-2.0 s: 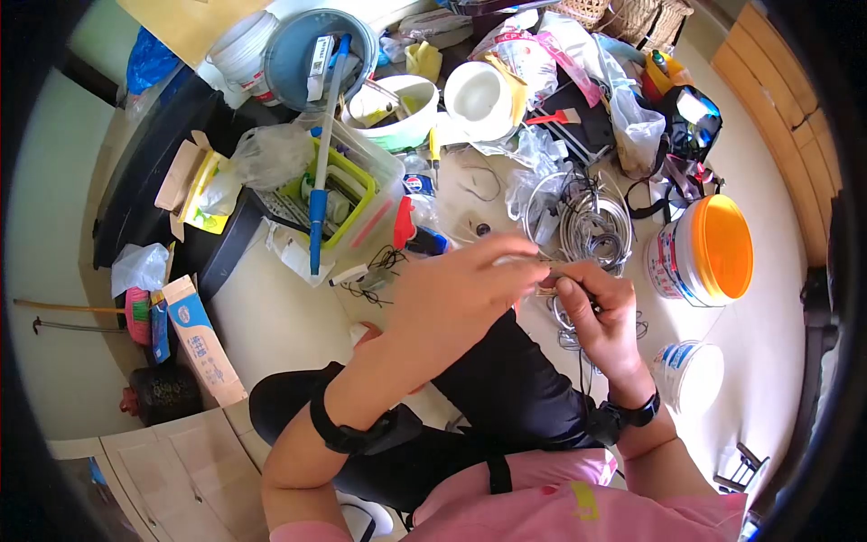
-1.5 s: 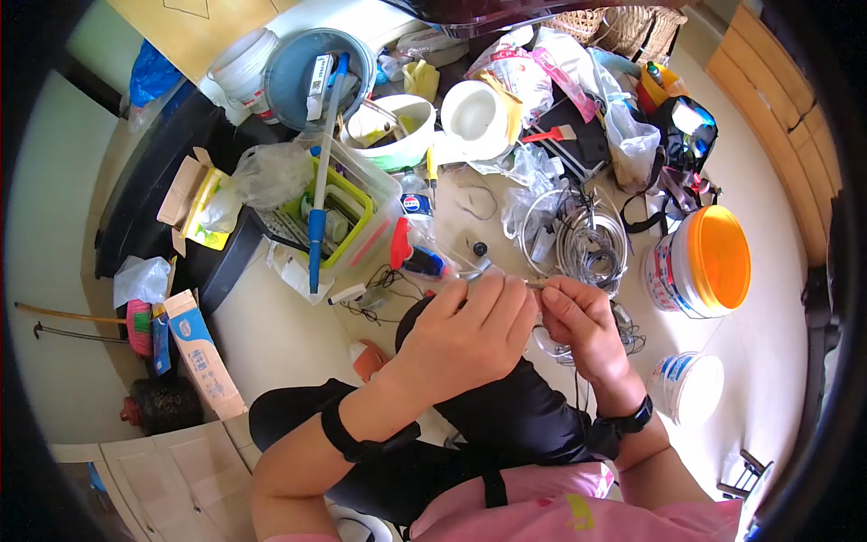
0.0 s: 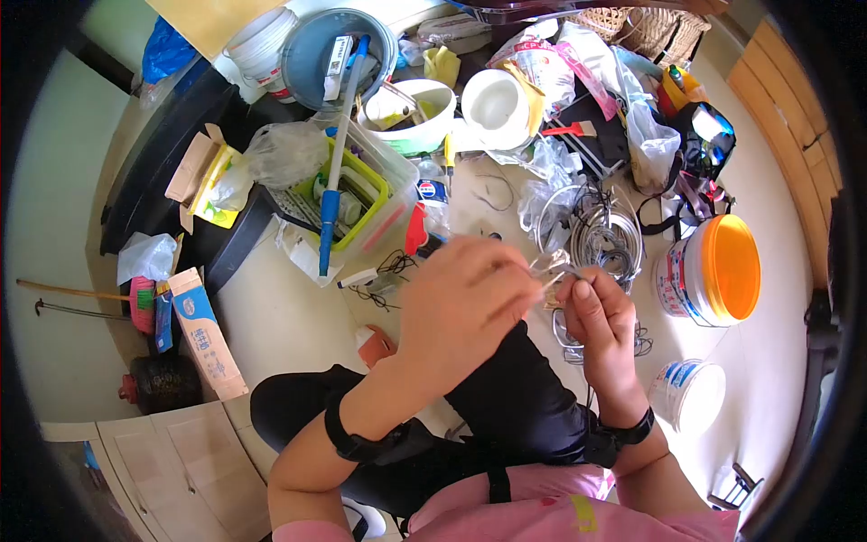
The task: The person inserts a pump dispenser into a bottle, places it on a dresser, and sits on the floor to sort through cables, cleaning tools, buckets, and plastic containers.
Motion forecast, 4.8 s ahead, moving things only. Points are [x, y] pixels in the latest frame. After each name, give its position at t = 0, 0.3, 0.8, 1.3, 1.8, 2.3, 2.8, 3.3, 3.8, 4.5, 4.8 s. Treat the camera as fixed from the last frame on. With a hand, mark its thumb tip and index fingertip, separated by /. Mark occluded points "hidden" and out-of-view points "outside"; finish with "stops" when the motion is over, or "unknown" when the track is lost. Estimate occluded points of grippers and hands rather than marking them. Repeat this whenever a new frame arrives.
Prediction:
thin white cord: [547, 271] [530, 311] [537, 291] [537, 290] [534, 277] [559, 294] [282, 249] [163, 240] [296, 170] [349, 177] [349, 177]
left hand: [525, 292]/[526, 285] [507, 284]/[510, 273] [520, 305]/[539, 240] [510, 296]/[508, 278] [516, 275]/[511, 267] [536, 312]/[533, 297] [189, 253]/[198, 249] [76, 229]/[79, 211] [259, 198]/[257, 191] [273, 216]/[262, 198] [287, 216]/[283, 194]
right hand: [580, 280]/[562, 295] [572, 307]/[549, 332] [559, 295]/[543, 319] [570, 291]/[539, 284] [577, 281]/[550, 299] [557, 296]/[554, 276] [726, 272]/[725, 265] [566, 184]/[557, 166] [431, 128]/[425, 117] [436, 123]/[429, 117] [449, 172]/[444, 167]

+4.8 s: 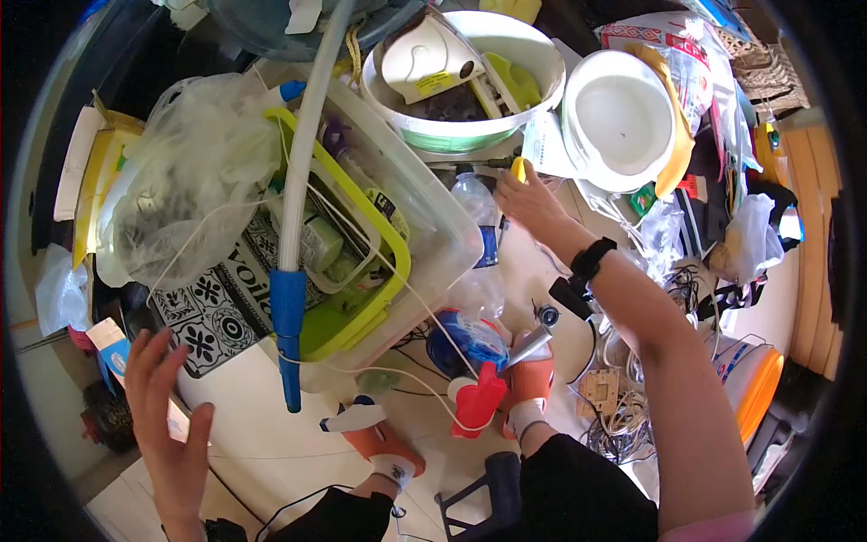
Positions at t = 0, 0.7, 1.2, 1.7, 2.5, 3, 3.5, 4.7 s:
empty Pepsi bottle: [480, 244] [480, 244] [480, 244] [480, 244] [679, 276] hidden [171, 426] [233, 390]
yellow-handled screwdriver: [519, 171] [569, 298] stops
long thin metal rod tool: [461, 165] [461, 165] [479, 168] [591, 240] [597, 261] stops
left hand: [208, 406]/[180, 352] [247, 399]/[243, 355] [242, 407]/[240, 365] [238, 413]/[238, 370] [256, 528]/[241, 491] unknown
right hand: [510, 205]/[502, 192] [559, 229]/[557, 216] [527, 191]/[528, 179] [602, 281]/[608, 280] [689, 295]/[694, 253] unknown

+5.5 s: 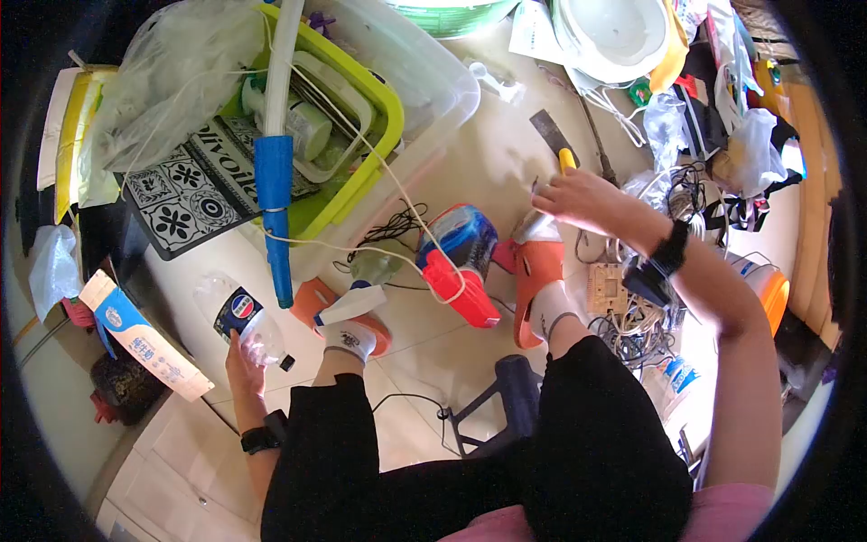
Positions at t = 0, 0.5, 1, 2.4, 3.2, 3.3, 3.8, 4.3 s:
empty Pepsi bottle: [241, 316] [241, 315] [238, 314] [268, 325] [265, 334] [265, 342] stops
red scraper with grey handle: [528, 228] [566, 214] [719, 129] [704, 95] [706, 102] stops
yellow-handled screwdriver: [566, 163] [566, 163] [566, 163] [566, 163] [571, 176] [569, 174] [713, 68] [698, 62]
left hand: [230, 329]/[247, 324] [231, 330]/[249, 323] [225, 336]/[244, 324] [260, 348]/[266, 341] [261, 357]/[268, 349] [260, 363]/[267, 353] [261, 367]/[268, 360] [265, 356]/[269, 353]
right hand: [557, 210]/[548, 203] [606, 250]/[612, 225] [717, 187]/[718, 170] [711, 113]/[709, 110] [581, 195]/[589, 183] [570, 192]/[580, 176] [706, 85]/[719, 74] [648, 85]/[649, 75]

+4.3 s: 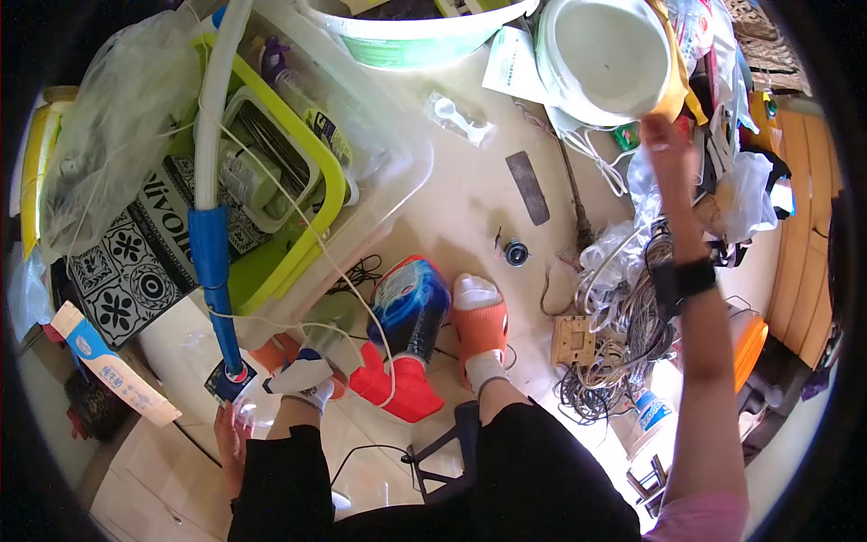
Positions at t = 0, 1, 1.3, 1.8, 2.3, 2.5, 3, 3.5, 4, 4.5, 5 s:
empty Pepsi bottle: [229, 382] [240, 377] [226, 338] [213, 345] [230, 387] [238, 388] [219, 319] [207, 347] stops
flat dark metal blade: [527, 187] [556, 176] [582, 172] [781, 375] [639, 291] [568, 276] [545, 284] stops
translucent plastic bag: [119, 129] [119, 129] [119, 129] [119, 129] [119, 129] [119, 129] [119, 129] [119, 129] [86, 128] hidden outside
left hand: [226, 399]/[231, 395] [232, 394]/[241, 389] [211, 366]/[221, 358] [203, 389]/[214, 379] [230, 443]/[238, 433] [228, 434]/[234, 426] [194, 360]/[201, 353] [151, 377]/[149, 362] unknown
right hand: [638, 133]/[640, 121] [540, 189]/[549, 162] [604, 180]/[584, 151] unknown

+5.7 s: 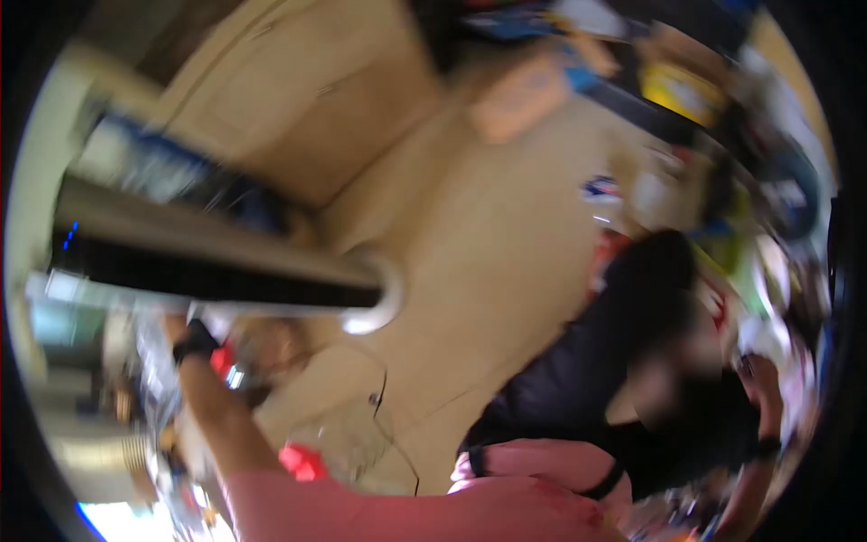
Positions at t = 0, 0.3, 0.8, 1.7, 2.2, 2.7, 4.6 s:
translucent plastic bag: [160, 366] hidden hidden hidden hidden hidden [380, 365]
patterned Olivoila box lid: [714, 192] [714, 192] [714, 192] [714, 192] [714, 192] [721, 189] [669, 256]
left hand: [191, 271]/[180, 263] [308, 265]/[298, 256] [319, 336]/[318, 337] [745, 206]/[730, 202] [764, 191]/[757, 174] [744, 189]/[734, 189] [609, 324]/[609, 279]
right hand: [739, 366]/[744, 362] [755, 389]/[758, 380] [752, 370]/[754, 362] [754, 380]/[758, 366] [755, 381]/[758, 368] [752, 381]/[757, 369] [736, 316]/[739, 303]

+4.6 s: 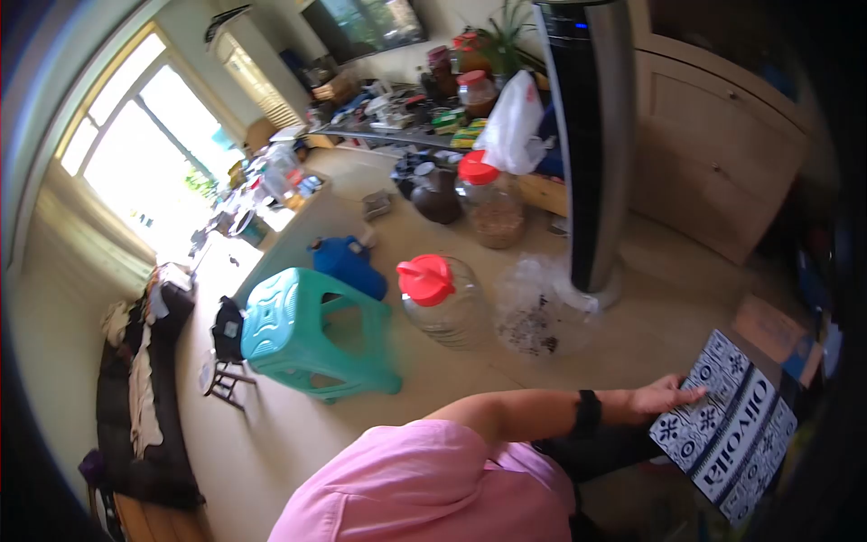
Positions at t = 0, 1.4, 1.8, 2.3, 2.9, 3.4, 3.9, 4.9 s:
patterned Olivoila box lid: [725, 424] [714, 246] [750, 360] [731, 413] [759, 461] [757, 489] hidden [730, 522]
left hand: [705, 386]/[713, 384] [685, 329]/[705, 335] [716, 353]/[720, 358] [731, 408]/[736, 393] [751, 456]/[757, 465] [750, 485]/[754, 498] [739, 498]/[742, 518] [721, 498]/[731, 520]

